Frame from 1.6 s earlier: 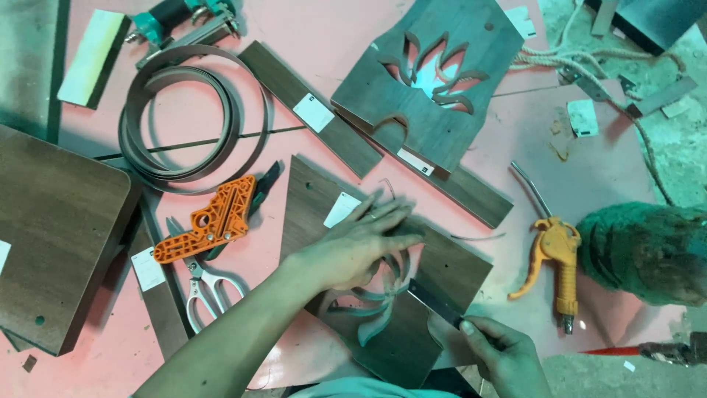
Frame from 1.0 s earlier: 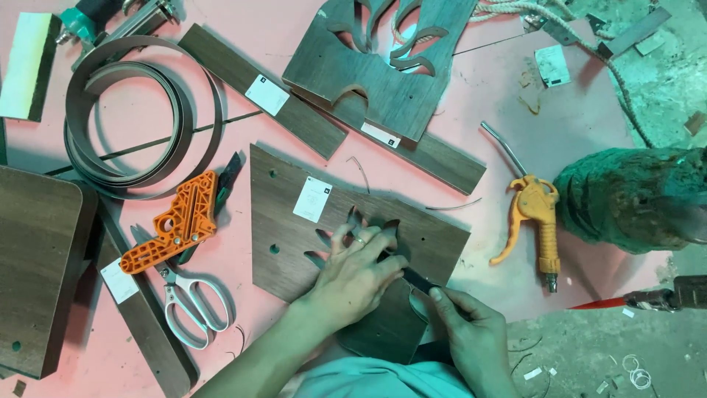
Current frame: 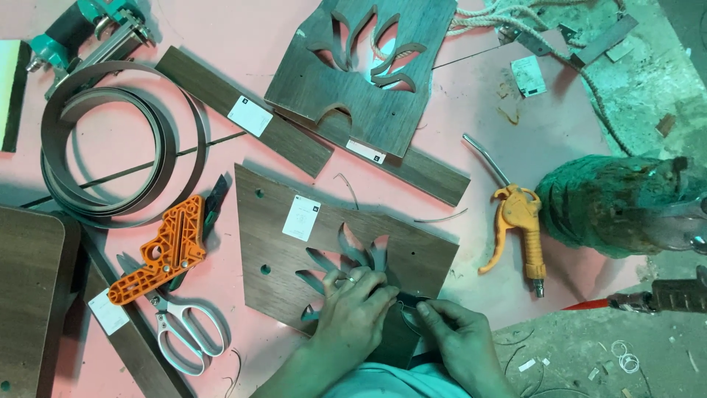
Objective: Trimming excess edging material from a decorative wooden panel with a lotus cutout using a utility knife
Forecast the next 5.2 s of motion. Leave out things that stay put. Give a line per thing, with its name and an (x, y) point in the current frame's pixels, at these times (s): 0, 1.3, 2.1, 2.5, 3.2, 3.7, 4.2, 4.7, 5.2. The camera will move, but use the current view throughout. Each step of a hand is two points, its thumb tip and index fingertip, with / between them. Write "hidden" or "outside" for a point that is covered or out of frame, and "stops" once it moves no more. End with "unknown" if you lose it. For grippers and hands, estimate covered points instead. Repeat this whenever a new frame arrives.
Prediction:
dark wooden panel with lotus cutout: (338, 265) (342, 267) (339, 272) (336, 284) stops
black utility knife blade: (409, 300) (399, 321) (341, 301) (347, 301) (382, 358) (403, 359) (405, 352) (427, 362) (408, 360)
left hand: (389, 302)/(397, 292) (383, 328)/(384, 327) (342, 320)/(344, 319) (343, 321)/(346, 310) (379, 376)/(372, 357) (414, 394)/(401, 346) (409, 395)/(400, 345) outside/(421, 355) (415, 396)/(400, 350)
right hand: (421, 310)/(412, 307) (414, 320)/(401, 312) (405, 341)/(402, 310) (415, 348)/(410, 323) (412, 292)/(391, 269) (384, 290)/(362, 259) stops

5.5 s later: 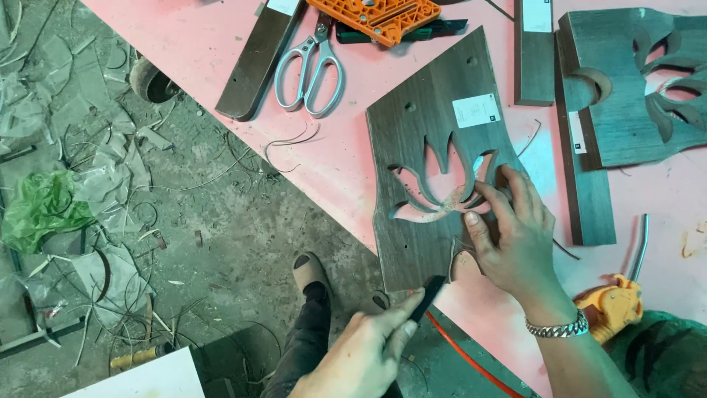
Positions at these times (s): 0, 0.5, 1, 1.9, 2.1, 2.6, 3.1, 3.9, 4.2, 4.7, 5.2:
dark wooden panel with lotus cutout: (444, 174) (444, 173) (451, 174) (450, 173) (456, 175) (458, 172) (451, 167) (457, 158) (455, 157) (455, 159) (464, 162)
black utility knife blade: (428, 297) (427, 275) (432, 261) (440, 253) (410, 238) (421, 198) (429, 184) (431, 181) (431, 180) (428, 180) (435, 172)
left hand: (413, 326)/(425, 286) (433, 297)/(432, 317) (430, 286)/(420, 302) (437, 278)/(429, 306) (409, 260)/(406, 277) (426, 219)/(415, 240) (423, 209)/(422, 209) (425, 203)/(423, 205) (426, 201)/(423, 204) (424, 203)/(419, 209) (431, 197)/(428, 204)
right hand: (468, 218)/(476, 185) (469, 218)/(476, 186) (473, 219)/(478, 188) (473, 219)/(479, 188) (509, 233)/(511, 219) (449, 290)/(446, 292) (446, 267)/(439, 284) (444, 276)/(439, 290) (443, 276)/(448, 297) (443, 261)/(437, 288) (460, 273)/(458, 284)

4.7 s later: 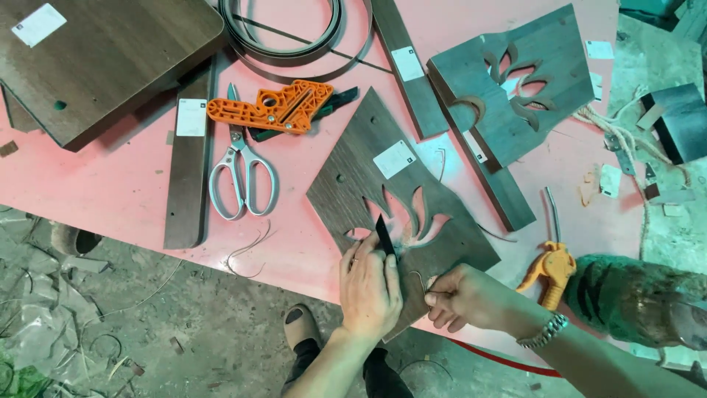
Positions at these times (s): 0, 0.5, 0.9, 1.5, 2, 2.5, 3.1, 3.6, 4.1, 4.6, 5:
black utility knife blade: (384, 238) (387, 231) (407, 262) (424, 275) (424, 285) (428, 295) (427, 302) (426, 303) (435, 318) (428, 323) (407, 328)
left hand: (389, 259)/(386, 263) (393, 254)/(393, 258) (386, 284)/(394, 266) (404, 285)/(409, 271) (412, 294)/(412, 285) (419, 300)/(418, 294) (416, 309)/(418, 301) (414, 312)/(418, 304) (414, 317)/(420, 310) (403, 324)/(412, 310) (388, 323)/(399, 309)
right hand: (422, 294)/(427, 318) (438, 295)/(441, 307) (453, 294)/(443, 255) (443, 273)/(437, 268) (442, 288)/(435, 278) (442, 294)/(440, 294) (441, 303)/(435, 298) (440, 304)/(432, 299) (438, 317)/(434, 314) (425, 304)/(430, 289) (449, 323)/(440, 307)

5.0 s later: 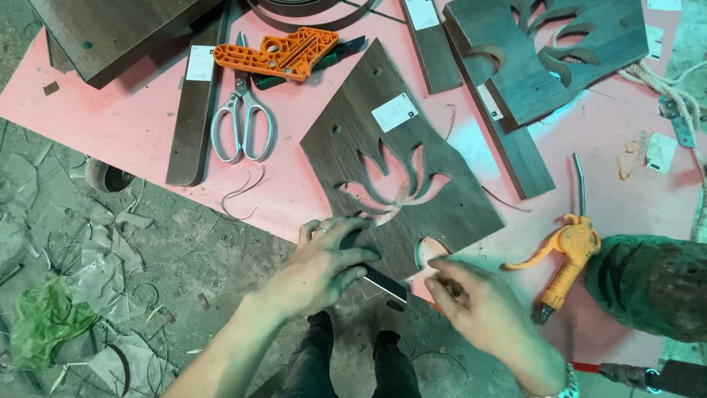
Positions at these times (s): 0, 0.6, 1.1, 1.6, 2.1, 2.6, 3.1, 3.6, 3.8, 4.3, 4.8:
dark wooden panel with lotus cutout: (395, 171) (393, 172) (390, 173) (386, 163) (377, 146) (411, 177) (382, 180) (383, 184) (379, 184) (372, 183) (376, 187)
black utility knife blade: (384, 283) (382, 283) (373, 276) (289, 267) (222, 266) (266, 222) (293, 209) (319, 234) (320, 251) (332, 218) (325, 165)
left hand: (364, 275)/(378, 264) (362, 275)/(375, 263) (355, 270)/(356, 238) (261, 278)/(272, 267) (195, 288)/(205, 272) (252, 253)/(259, 242) (281, 233)/(283, 241) (298, 253)/(297, 254) (295, 261)/(324, 246) (303, 221)/(314, 223) (299, 170)/(296, 182)
right hand: (432, 285)/(427, 269) (419, 275)/(415, 265) (446, 283)/(441, 267) (339, 239)/(367, 205) (338, 207)/(363, 176) (484, 158)/(462, 162) (437, 172)/(420, 177) (449, 193)/(458, 186) (415, 223)/(447, 195) (402, 236)/(449, 212) (381, 263)/(453, 226)

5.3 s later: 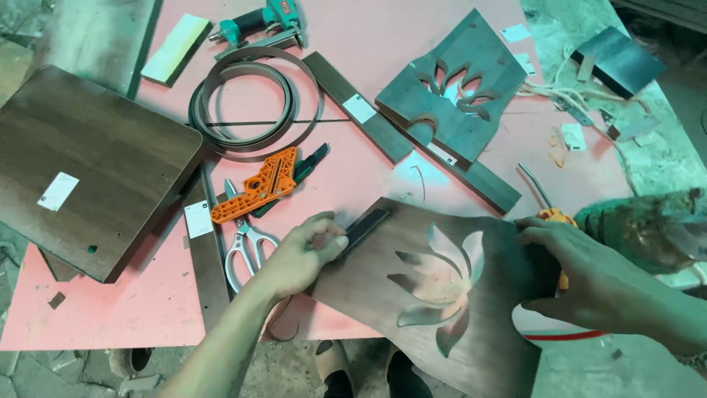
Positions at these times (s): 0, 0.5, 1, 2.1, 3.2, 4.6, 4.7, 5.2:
dark wooden panel with lotus cutout: (440, 285) (415, 248) (386, 259) (378, 261) (389, 248) (386, 251) stops
black utility knife blade: (362, 229) (347, 274) (332, 280) (370, 169) (382, 187) (373, 180) (374, 180) (379, 176)
left hand: (344, 239)/(347, 241) (335, 289)/(333, 298) (317, 303)/(318, 307) (354, 184)/(357, 184) (361, 199)/(366, 197) (354, 196)/(359, 193) (356, 196)/(360, 193) (361, 192)/(367, 189)
right hand: (527, 313)/(517, 242) (470, 189)/(401, 165) (387, 199)/(366, 181) (382, 258)/(394, 220) (400, 183)/(396, 187) (411, 264)/(398, 232) (410, 263)/(397, 230) (398, 247)/(397, 232)

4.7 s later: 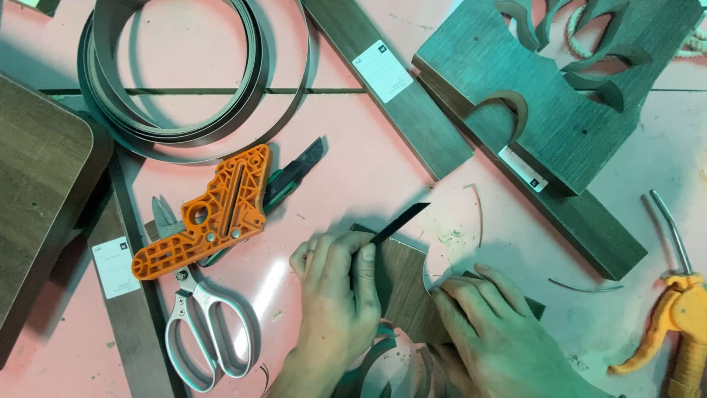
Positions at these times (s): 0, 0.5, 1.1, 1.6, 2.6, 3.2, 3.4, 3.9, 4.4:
black utility knife blade: (398, 223) (408, 224) (413, 244) (416, 241) (406, 255) (407, 259) (401, 260) (412, 248) (415, 252)
left hand: (364, 253)/(372, 243) (374, 256)/(384, 245) (383, 256)/(395, 245) (399, 252)/(407, 227) (387, 260)/(401, 247) (384, 262)/(399, 254) (378, 271)/(396, 255) (390, 265)/(399, 243) (389, 268)/(402, 246)
right hand: (441, 343)/(427, 292) (425, 316)/(425, 288) (438, 237)/(438, 248) (436, 241)/(435, 249) (427, 258)/(431, 274) (427, 266)/(440, 279) (423, 263)/(424, 274) (430, 244)/(428, 249) (432, 247)/(436, 257)

